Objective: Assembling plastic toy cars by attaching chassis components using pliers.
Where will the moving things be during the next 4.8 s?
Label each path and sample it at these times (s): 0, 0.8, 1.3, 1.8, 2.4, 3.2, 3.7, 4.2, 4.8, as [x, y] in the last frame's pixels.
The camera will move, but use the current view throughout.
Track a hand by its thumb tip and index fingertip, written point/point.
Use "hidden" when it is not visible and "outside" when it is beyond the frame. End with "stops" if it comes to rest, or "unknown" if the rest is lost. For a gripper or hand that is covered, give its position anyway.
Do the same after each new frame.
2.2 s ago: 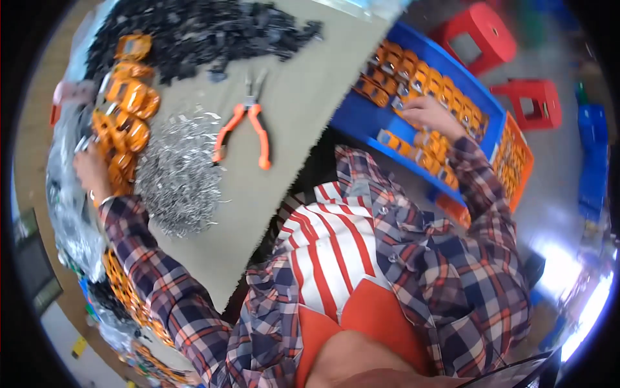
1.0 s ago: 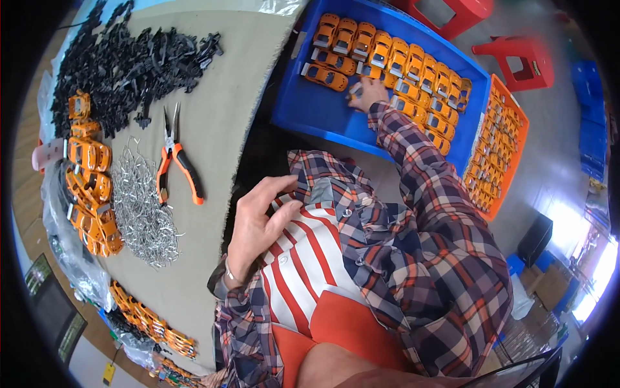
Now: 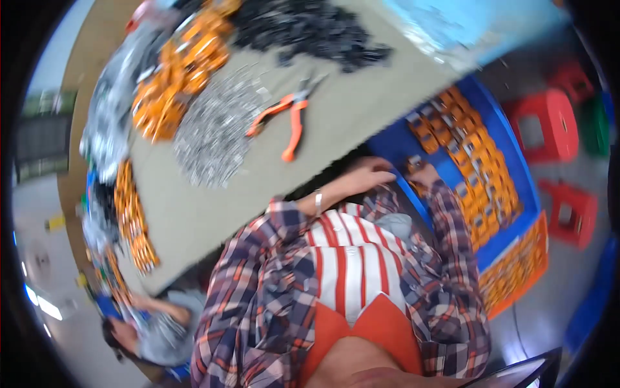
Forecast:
stacked orange toy car shells: [417, 173] [418, 141] [136, 45] [178, 38] [160, 49] stops
orange toy car shell: hidden hidden hidden hidden hidden [447, 181] [320, 89] [179, 53] [187, 53]
orange toy car shell: hidden hidden hidden hidden [140, 107] [125, 95] [159, 87] [148, 125] [148, 125]
left hand: [400, 179]/[398, 172] [411, 198]/[391, 107] [145, 37]/[142, 36] [172, 31]/[160, 43] [150, 111]/[146, 111] [113, 92]/[115, 91] [137, 71]/[132, 78] [118, 140]/[116, 138] [128, 127]/[126, 124]
right hand: [416, 190]/[413, 178] [416, 205]/[421, 125] [434, 125]/[438, 117] [430, 143]/[441, 132] [432, 138]/[438, 133] [447, 161]/[443, 156] [288, 35]/[275, 35] [157, 35]/[163, 35] [153, 30]/[161, 30]

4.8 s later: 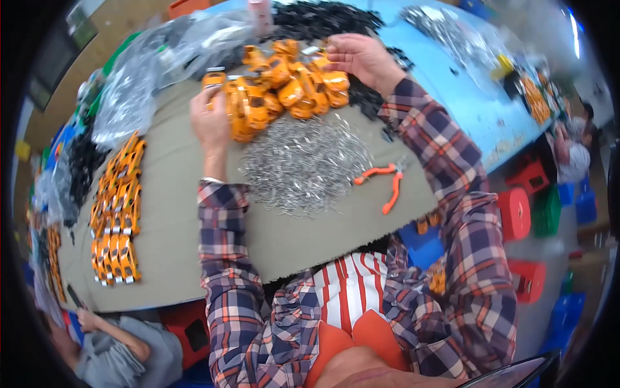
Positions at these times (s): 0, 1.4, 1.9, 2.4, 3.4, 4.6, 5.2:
orange toy car shell: hidden [390, 216] [395, 227] [390, 223] [316, 93] stops
orange toy car shell: hidden [413, 211] [417, 218] [410, 220] [453, 122] [354, 98] [337, 244]
left hand: [222, 92]/[219, 87] [242, 204]/[225, 184] [250, 205]/[239, 189] [250, 204]/[237, 190] [265, 209]/[259, 200] [298, 202]/[300, 186] [328, 220]/[350, 219]
right hand: [344, 39]/[339, 43] [399, 222]/[417, 204] [413, 225]/[424, 218] [404, 226]/[412, 220] [445, 124]/[445, 93] [366, 78]/[335, 84] [389, 205]/[373, 175]

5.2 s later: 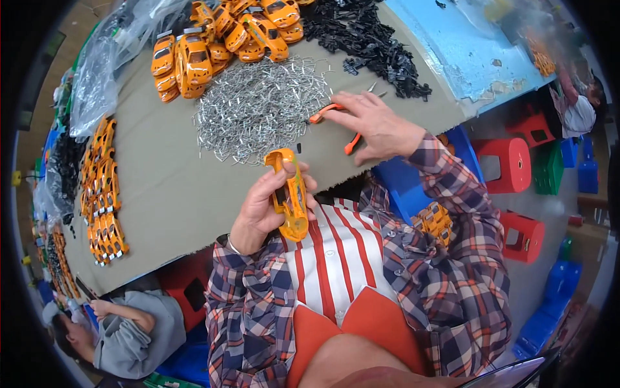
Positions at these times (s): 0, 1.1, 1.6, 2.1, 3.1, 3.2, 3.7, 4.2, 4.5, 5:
orange-handled pliers: [347, 114] [389, 49] [380, 54] [381, 105] [330, 132] [331, 131] [328, 133] [333, 160] [330, 163] [381, 93]
orange toy car shell: [289, 194] [313, 161] [311, 163] [305, 155] [304, 156] [304, 156] [303, 158] [303, 157] [312, 162] [164, 183]
small black plastic chassis part: hidden [351, 66] [348, 72] [332, 135] [301, 157] [301, 157] [303, 164] [306, 164] [246, 171] [170, 182]
left hand: [275, 169]/[303, 165] [291, 124]/[332, 135] [287, 126]/[327, 135] [275, 116]/[314, 119] [278, 124]/[309, 119] [279, 123]/[310, 119] [280, 124]/[309, 118] [279, 120]/[311, 118] [298, 126]/[316, 128] [137, 187]/[140, 179]
right hand: [353, 147]/[328, 114] [424, 24]/[417, 20] [408, 23]/[407, 24] [423, 76]/[408, 44] [354, 113]/[336, 72] [355, 112]/[336, 71] [329, 93]/[319, 63] [358, 156]/[360, 115] [357, 171]/[360, 104] [365, 100]/[365, 63]

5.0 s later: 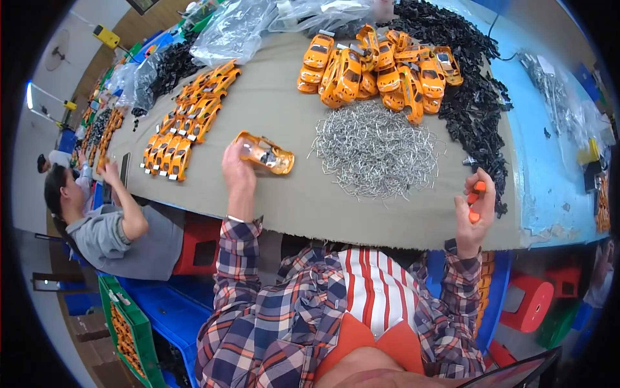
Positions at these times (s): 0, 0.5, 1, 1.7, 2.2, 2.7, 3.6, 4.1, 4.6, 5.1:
orange-handled pliers: [475, 198] [495, 204] [514, 170] [522, 187] [498, 205] [504, 200] [483, 202] [425, 201] [411, 202] [407, 206]
orange toy car shell: [330, 76] [342, 68] [330, 80] [320, 122] [360, 197] [362, 199] [381, 207] stops
small black plastic chassis part: hidden hidden hidden hidden [476, 205] [478, 204] [448, 203] [386, 199] [387, 210] [388, 215]
left hand: [235, 138]/[241, 134] [356, 83]/[344, 58] [345, 71]/[329, 48] [316, 101]/[341, 107] [360, 173]/[385, 182] [362, 178]/[385, 185] [370, 163]/[401, 183] [377, 163]/[403, 184] [376, 164]/[403, 180] [377, 165]/[403, 178]
right hand: [462, 198]/[478, 170] [511, 198]/[520, 174] [538, 170]/[546, 156] [543, 181]/[557, 171] [525, 195]/[531, 177] [533, 194]/[540, 170] [512, 185]/[511, 163] [464, 200]/[469, 171] [438, 193]/[436, 159] [423, 190]/[426, 158]

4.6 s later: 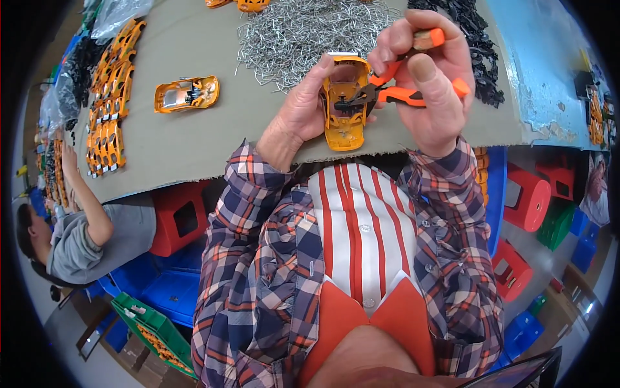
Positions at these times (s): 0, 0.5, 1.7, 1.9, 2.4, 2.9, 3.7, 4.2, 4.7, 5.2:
orange-handled pliers: [386, 86] [379, 93] [389, 126] [478, 119] [488, 110] [516, 95] [490, 61] [492, 63] [500, 68] [492, 61]
orange toy car shell: [346, 103] [345, 105] [342, 104] [257, 59] [177, 104] stops
orange toy car shell: outside outside outside outside outside outside [335, 98] [344, 107] stops
small black plastic chassis part: [344, 106] [344, 111] [340, 114] [257, 65] hidden hidden [182, 101] stops
left hand: [321, 51]/[365, 66] [321, 52]/[365, 63] [314, 51]/[348, 63] [211, 35]/[246, 21] [153, 51]/[131, 49] outside [319, 65]/[354, 75] [342, 84]/[363, 88] stops
right hand: [427, 67]/[411, 15] [403, 61]/[393, 15] [449, 159]/[465, 68] [532, 182]/[553, 103] [515, 113]/[521, 80] [546, 100]/[554, 84] [526, 50]/[519, 21] [521, 55]/[521, 29] [537, 57]/[535, 30] [532, 45]/[522, 16]

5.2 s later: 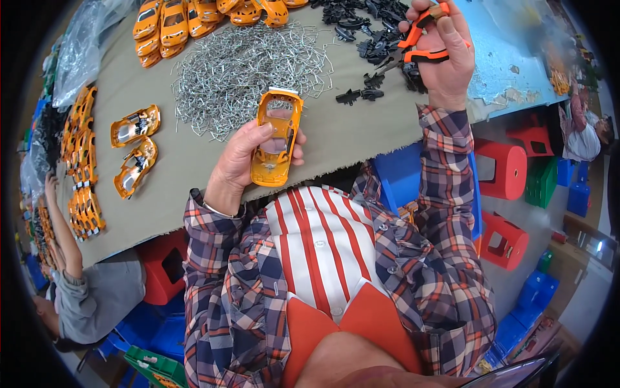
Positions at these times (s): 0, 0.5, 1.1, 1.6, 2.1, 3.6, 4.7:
orange-handled pliers: [411, 50] [397, 47] [327, 103] [290, 121] [289, 123] [383, 138] [411, 104]
orange toy car shell: [275, 138] [271, 137] [290, 130] [287, 132] [285, 133] [158, 91] [137, 129]
small black plastic chassis part: [139, 162] [139, 162] [139, 162] [139, 162] [139, 162] [139, 162] [148, 153]
small black plastic chassis part: [373, 81] [373, 81] [274, 129] [269, 141] [271, 148] [167, 93] [142, 126]
left hand: [267, 123]/[290, 113] [241, 104]/[289, 106] [256, 87]/[300, 94] [255, 89]/[299, 92] [251, 93]/[290, 88] [114, 86]/[131, 71] [124, 154]/[105, 142]
right hand: [451, 17]/outside [412, 2]/outside [416, 74]/[394, 22] [331, 91]/[312, 36] [291, 74]/[286, 32] [463, 179]/[465, 80] [457, 108]/[455, 54]

